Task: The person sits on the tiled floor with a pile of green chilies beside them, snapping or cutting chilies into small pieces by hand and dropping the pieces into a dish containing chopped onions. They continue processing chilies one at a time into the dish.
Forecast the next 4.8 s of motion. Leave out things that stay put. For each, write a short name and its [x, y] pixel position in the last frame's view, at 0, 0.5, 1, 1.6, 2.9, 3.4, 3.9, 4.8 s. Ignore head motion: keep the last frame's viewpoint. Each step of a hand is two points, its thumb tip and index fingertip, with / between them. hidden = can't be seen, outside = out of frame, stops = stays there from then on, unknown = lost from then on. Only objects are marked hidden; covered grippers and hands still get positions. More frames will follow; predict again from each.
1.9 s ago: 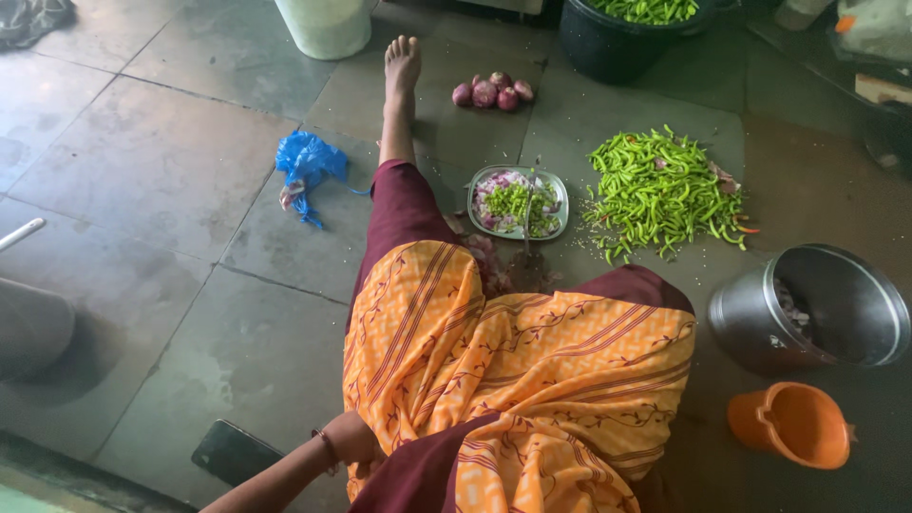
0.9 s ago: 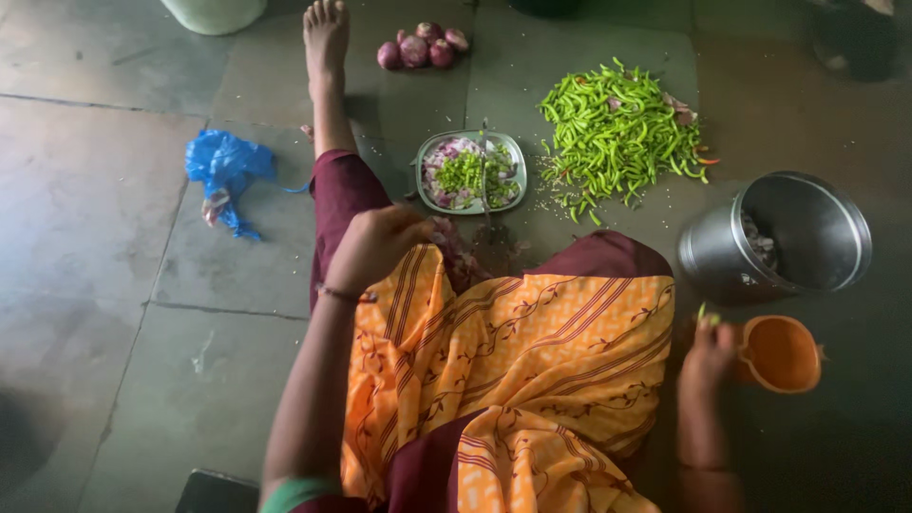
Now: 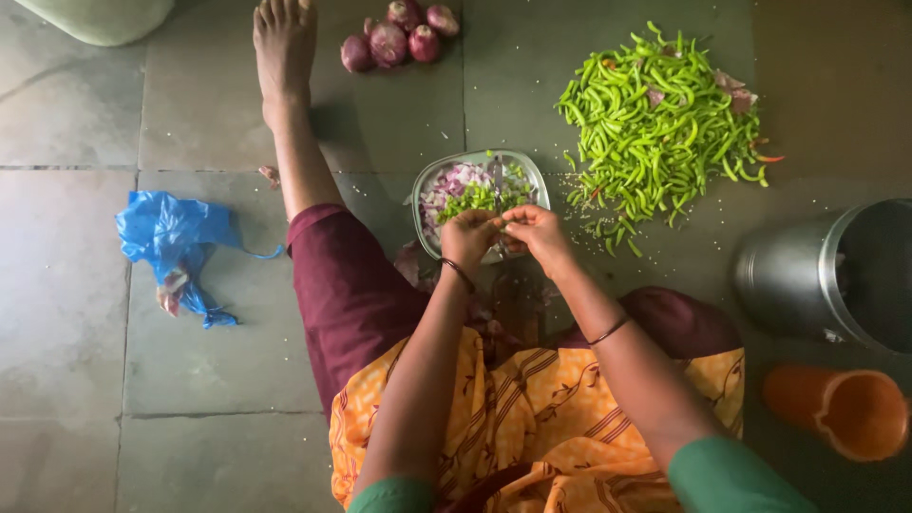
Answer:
left hand: [502, 214]/[499, 212] [493, 236]/[490, 236] [483, 231]/[479, 219] [489, 227]/[480, 209] [443, 198]/[434, 187] [466, 194]/[459, 184] [461, 193]/[455, 184] [502, 220]/[501, 216]
right hand: [500, 219]/[496, 210] [494, 230]/[489, 222] [493, 214]/[487, 205] [493, 215]/[486, 206] [627, 201]/[627, 199] [650, 208]/[665, 198] [633, 217]/[634, 215] [504, 215]/[499, 207]

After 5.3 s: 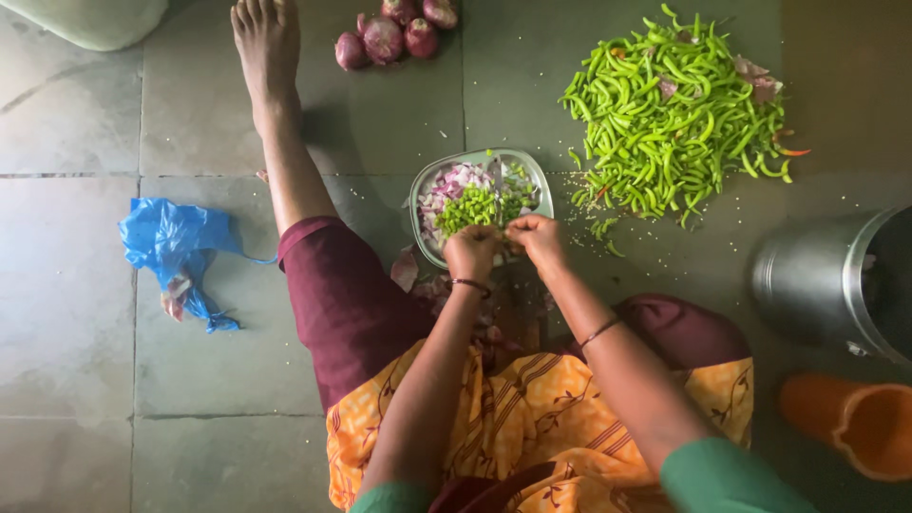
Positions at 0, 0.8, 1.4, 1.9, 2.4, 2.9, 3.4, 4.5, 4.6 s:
green chili: [503, 234] [502, 214] hidden hidden hidden hidden hidden hidden hidden
green chili: hidden hidden hidden hidden hidden hidden hidden [501, 232] [502, 213]
left hand: [498, 226]/[493, 222] [495, 216]/[488, 195] [485, 201]/[476, 181] [464, 206]/[460, 194] [468, 198]/[465, 192] [472, 209]/[471, 205] [473, 214]/[472, 210] [499, 230]/[494, 223] [493, 218]/[491, 208]
right hand: [494, 216]/[495, 213] [500, 202]/[495, 191] [500, 204]/[499, 192] [614, 211]/[628, 204] [615, 176]/[617, 165] [620, 173]/[621, 169] [608, 188]/[609, 180] [496, 219]/[495, 211] [496, 204]/[495, 197]

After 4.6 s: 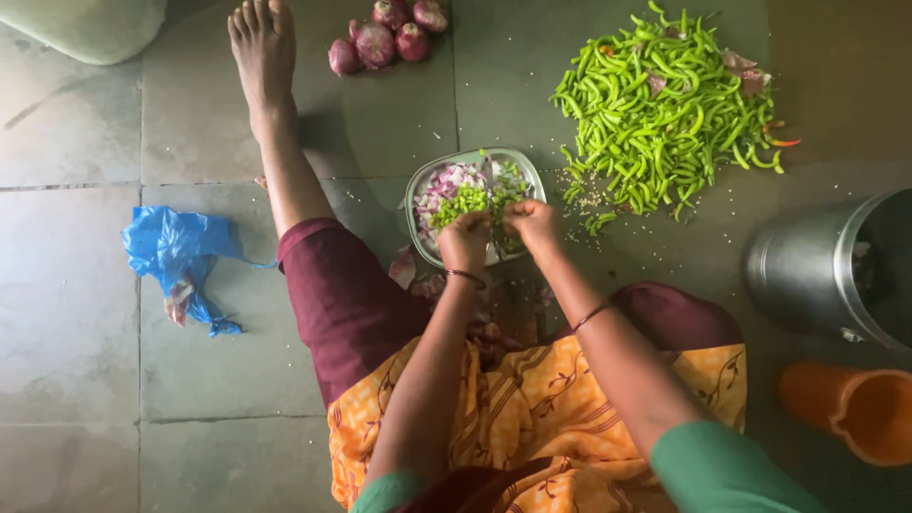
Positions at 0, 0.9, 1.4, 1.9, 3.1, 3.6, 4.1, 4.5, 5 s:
green chili: hidden hidden hidden hidden hidden hidden [572, 189] [504, 227] [500, 223]
left hand: [489, 217]/[487, 208] [500, 227]/[498, 223] [487, 209]/[483, 194] [496, 221]/[492, 212] [462, 197]/[454, 187] [469, 197]/[465, 190] [474, 202]/[472, 196] [510, 225]/[505, 216] [501, 215]/[502, 205]
right hand: [492, 203]/[491, 197] [489, 225]/[486, 215] [498, 198]/[494, 191] [490, 210]/[490, 203] [609, 191]/[606, 185] [583, 190]/[577, 185] [569, 180]/[571, 178] [493, 223]/[492, 215] [493, 222]/[490, 202]

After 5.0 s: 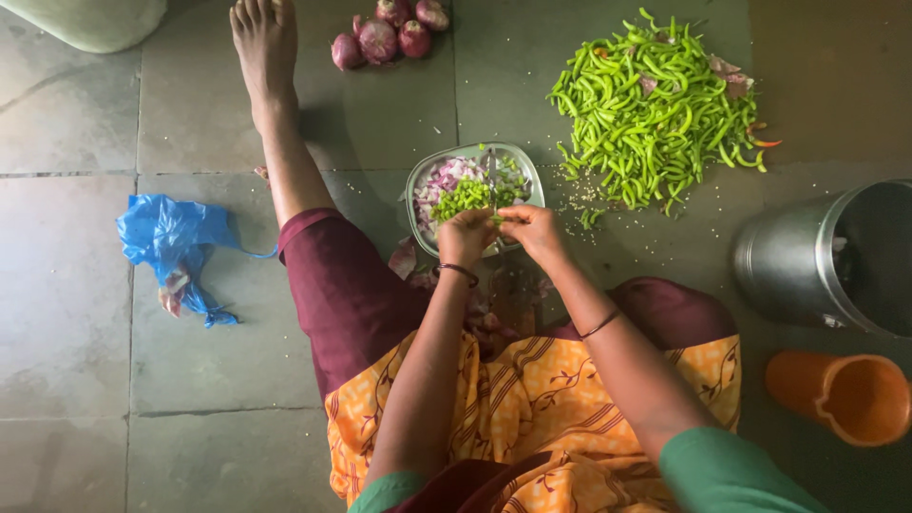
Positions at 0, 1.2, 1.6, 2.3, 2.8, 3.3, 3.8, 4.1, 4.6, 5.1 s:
yellowish chili: hidden hidden hidden hidden hidden hidden [557, 196] [506, 222] [495, 220] [492, 195]
left hand: [497, 213]/[497, 203] [474, 202]/[469, 194] [475, 201]/[471, 197] [477, 209]/[473, 205] [479, 222]/[477, 218] [475, 209]/[472, 206] [479, 209]/[476, 205] [500, 213]/[503, 211] [498, 215]/[493, 212] [475, 197]/[475, 179]
right hand: [489, 218]/[486, 199] [571, 162]/[574, 159] [572, 188]/[575, 179] [563, 183]/[559, 172] [561, 150]/[556, 144] [563, 179]/[561, 182] [545, 176]/[545, 174] [501, 207]/[498, 205] [492, 215]/[486, 206] [494, 184]/[490, 170]

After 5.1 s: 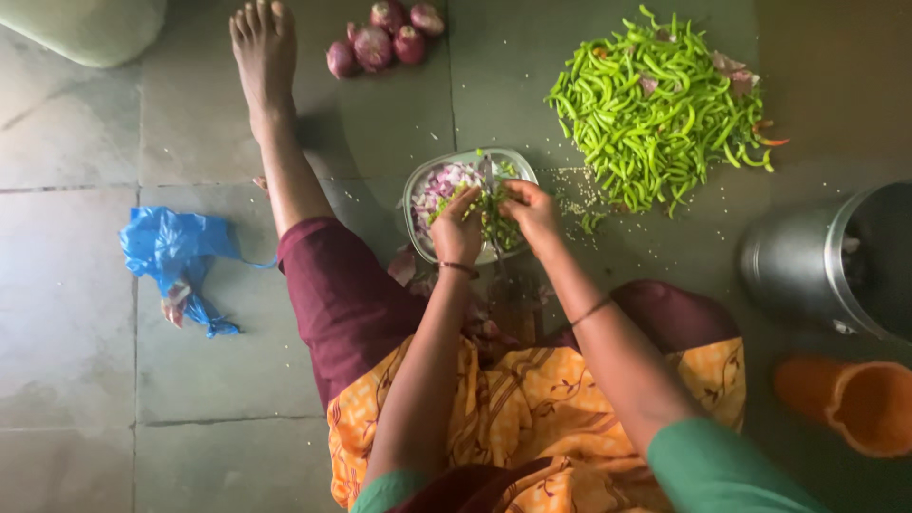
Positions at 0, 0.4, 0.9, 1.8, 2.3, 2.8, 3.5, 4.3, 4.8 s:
yellowish chili: [493, 200] [493, 217] [494, 227] hidden hidden hidden hidden hidden hidden
left hand: [476, 201]/[475, 183] [492, 213]/[494, 211] [496, 223]/[492, 217] [487, 208]/[487, 195] [486, 213]/[477, 211] [473, 200]/[469, 195] [470, 200]/[471, 200] [484, 221]/[477, 214] [471, 201]/[466, 199]
right hand: [494, 189]/[490, 174] [489, 208]/[485, 196] [485, 211]/[485, 206] [500, 200]/[503, 192] [485, 211]/[488, 204] [605, 192]/[605, 193] [576, 201]/[582, 189] [483, 219]/[483, 211] [630, 172]/[634, 169]

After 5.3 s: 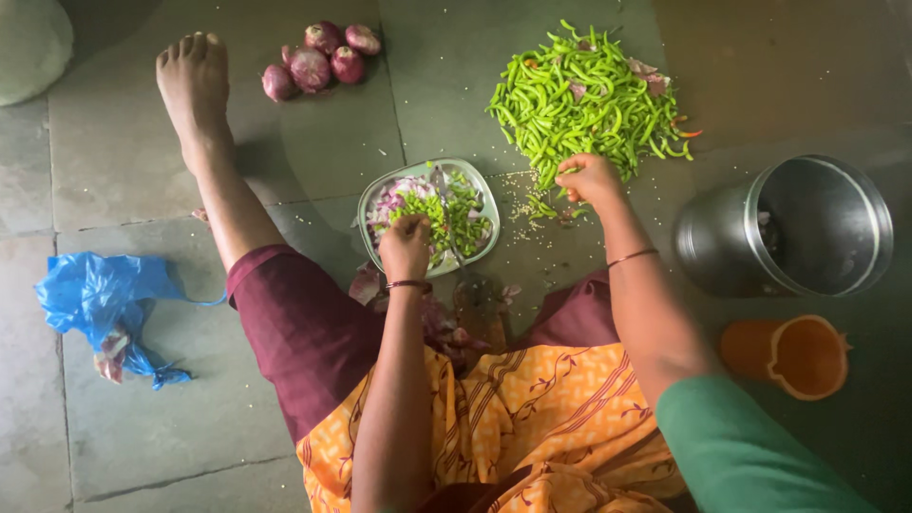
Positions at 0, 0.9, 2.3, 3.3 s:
green chili: [569, 171] [456, 233] [447, 242] [449, 234]
left hand: [428, 216]/[424, 214] [454, 226]/[453, 218] [452, 239]/[449, 233] [445, 235]/[444, 227]
right hand: [548, 176]/[551, 166] [453, 222]/[449, 215] [443, 236]/[437, 228] [439, 229]/[436, 225]

